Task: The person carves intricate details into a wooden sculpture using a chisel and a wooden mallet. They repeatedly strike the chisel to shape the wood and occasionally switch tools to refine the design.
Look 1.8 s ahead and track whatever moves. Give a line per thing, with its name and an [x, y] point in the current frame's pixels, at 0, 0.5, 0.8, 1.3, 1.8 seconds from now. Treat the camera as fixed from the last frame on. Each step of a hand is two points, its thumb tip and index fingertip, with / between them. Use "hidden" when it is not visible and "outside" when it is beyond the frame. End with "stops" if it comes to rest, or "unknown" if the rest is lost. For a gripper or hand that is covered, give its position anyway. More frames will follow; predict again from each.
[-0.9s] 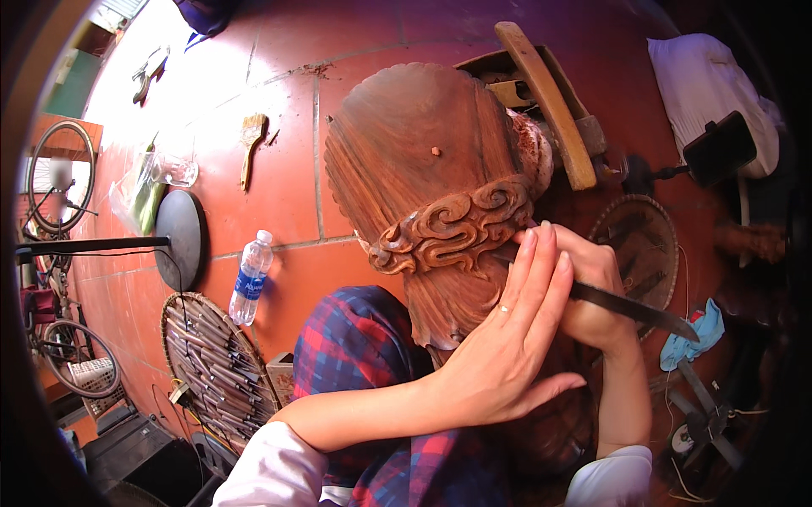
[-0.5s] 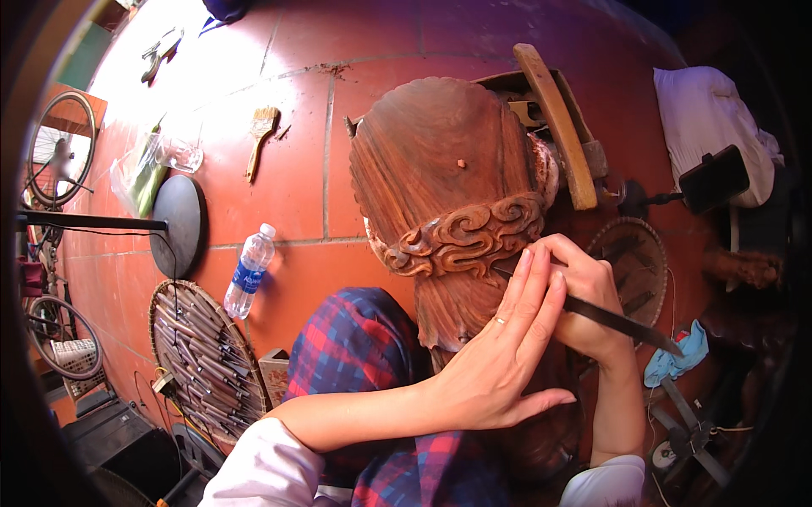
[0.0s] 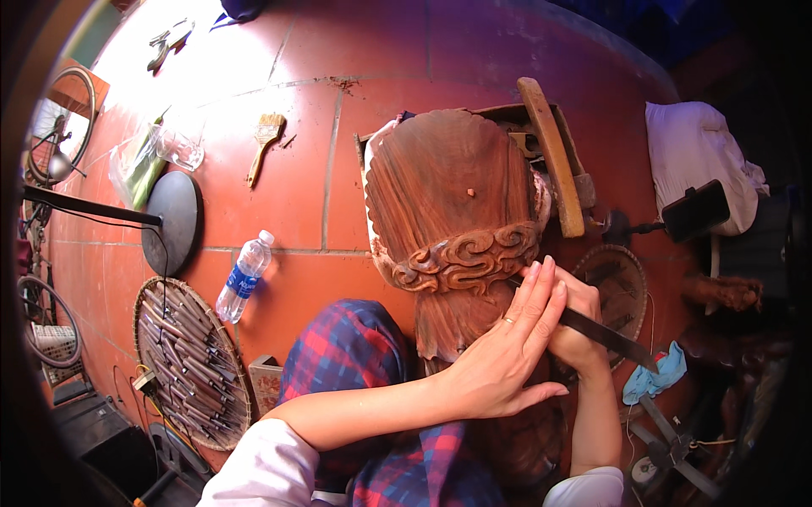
dark flat metal scraper blade: [594, 331] [612, 433] [536, 498] outside outside
left hand: [565, 389]/[562, 282] outside unknown
right hand: [531, 295]/[532, 275] [576, 392]/[565, 377] [501, 468]/[497, 434] [484, 477]/[475, 444] [486, 505]/[471, 472]

